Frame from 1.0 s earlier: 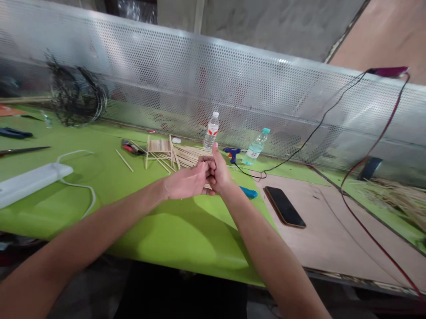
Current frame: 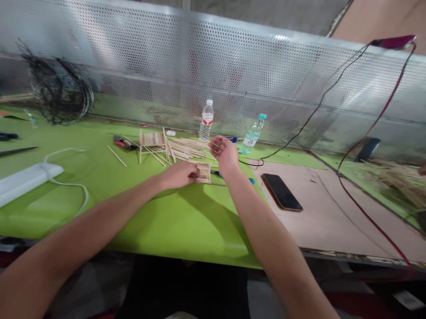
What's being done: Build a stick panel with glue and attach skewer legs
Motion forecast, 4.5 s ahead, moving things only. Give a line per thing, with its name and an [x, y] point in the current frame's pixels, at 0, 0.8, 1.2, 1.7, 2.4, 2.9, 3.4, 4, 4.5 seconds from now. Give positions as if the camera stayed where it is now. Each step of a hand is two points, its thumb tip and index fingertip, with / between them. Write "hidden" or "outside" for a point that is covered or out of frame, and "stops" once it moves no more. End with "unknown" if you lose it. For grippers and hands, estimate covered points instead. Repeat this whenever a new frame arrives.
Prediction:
wooden stick panel with skewer legs: [202, 173] [198, 171] [201, 142] [185, 135] [183, 140] [183, 142] [182, 140] [188, 141] [191, 147]
left hand: [199, 182]/[198, 182] [190, 165]/[191, 163] [186, 141]/[190, 148] [170, 135]/[176, 136] [180, 139]/[184, 143] [176, 140]/[181, 143] [176, 143]/[178, 140] [178, 139]/[177, 139] [185, 140]/[183, 147]
right hand: [222, 139]/[217, 138] [205, 163]/[202, 163] [217, 139]/[215, 137] [190, 142]/[193, 140] [183, 146]/[186, 144] [183, 150]/[184, 148] [182, 148]/[182, 147] [200, 145]/[198, 143] [202, 148]/[200, 148]

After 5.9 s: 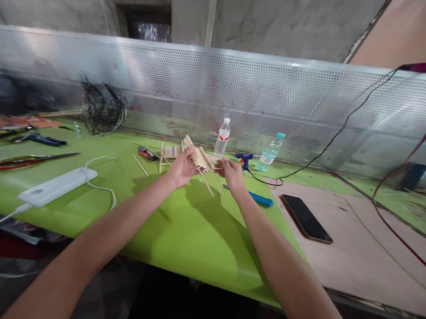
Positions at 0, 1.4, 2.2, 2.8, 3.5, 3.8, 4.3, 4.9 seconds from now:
wooden stick panel with skewer legs: [198, 156] [199, 186] [208, 207] stops
blue hot glue gun: [245, 159] [245, 159] [245, 159] [245, 159] [244, 156] [243, 160] [238, 170] [223, 180]
single wooden skewer: hidden hidden hidden hidden [215, 175] [212, 163] [206, 150] [199, 148]
left hand: [195, 145]/[201, 151] [199, 177]/[204, 170] [200, 194]/[200, 189] [209, 183]/[210, 181] [210, 176]/[209, 180] [205, 164]/[205, 169] [201, 157]/[204, 159] [196, 153]/[200, 158]
right hand: [224, 157]/[217, 163] [220, 173]/[214, 171] [216, 183]/[208, 184] [220, 187]/[214, 186] [242, 160]/[246, 159] unknown

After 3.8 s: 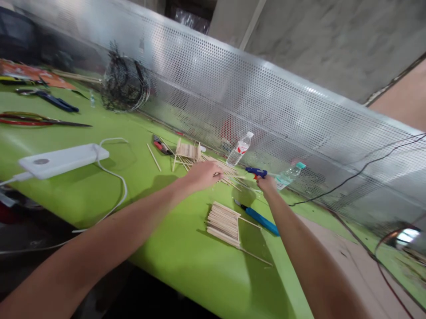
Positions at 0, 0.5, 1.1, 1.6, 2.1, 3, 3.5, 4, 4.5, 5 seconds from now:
blue hot glue gun: [257, 180] [260, 193] [240, 199] [239, 199] [242, 199] [246, 201] [249, 202] [253, 203] [257, 204] [259, 205]
single wooden skewer: [232, 176] [230, 162] [223, 158] [223, 157] [223, 158] stops
left hand: [224, 176]/[222, 180] [224, 169]/[224, 171] [219, 162]/[222, 169] [219, 160]/[221, 167] [219, 162]/[221, 168] [218, 164]/[221, 168] stops

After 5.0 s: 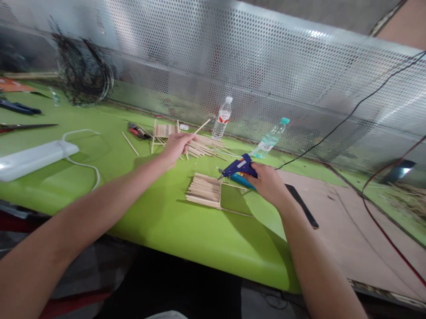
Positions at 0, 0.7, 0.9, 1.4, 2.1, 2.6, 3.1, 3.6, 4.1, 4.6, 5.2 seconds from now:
blue hot glue gun: [240, 167] [243, 166] [244, 167] [246, 168] [252, 150] [246, 148] [240, 147] [235, 145] stops
single wooden skewer: [199, 128] [200, 129] [200, 129] [199, 129] [210, 133] [211, 139] [214, 151] [217, 164] [215, 172] [211, 174] [211, 175]
left hand: [194, 136]/[198, 140] [194, 136]/[198, 141] [194, 136]/[198, 141] [194, 136]/[198, 141] [204, 138]/[207, 144] [204, 144]/[208, 151] [204, 151]/[209, 151] [205, 161]/[207, 163] [199, 167]/[203, 169] [196, 171]/[198, 172] [196, 170]/[197, 172]
right hand: [245, 174]/[248, 175] [249, 174]/[251, 175] [249, 174]/[251, 176] [252, 176]/[254, 177] [252, 157]/[253, 159] unknown

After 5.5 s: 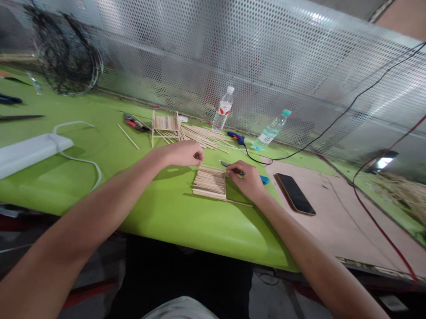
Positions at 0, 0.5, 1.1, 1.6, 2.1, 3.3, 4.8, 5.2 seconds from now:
left hand: [200, 164]/[200, 166] [199, 164]/[200, 165] [198, 164]/[199, 165] [199, 165]/[200, 165] [198, 164]/[200, 165] [211, 165]/[213, 165] [213, 172]/[214, 172] [210, 164]/[212, 166]
right hand: [229, 171]/[226, 172] [229, 171]/[226, 172] [228, 172]/[225, 173] [228, 172]/[225, 173] [227, 171]/[225, 173] [227, 172]/[224, 173] [222, 173]/[219, 170] [220, 175]/[215, 170]

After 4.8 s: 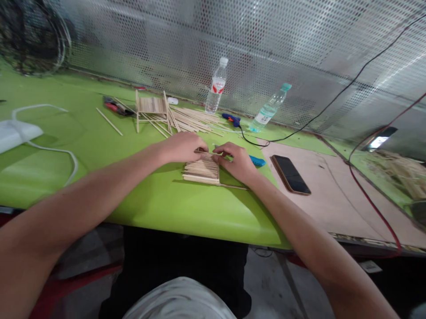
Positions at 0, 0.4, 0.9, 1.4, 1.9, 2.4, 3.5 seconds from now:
left hand: [206, 156]/[207, 156] [202, 148]/[205, 150] [198, 150]/[204, 153] [200, 151]/[204, 154] [205, 156]/[204, 155] [207, 154]/[204, 157] [213, 149]/[208, 155]

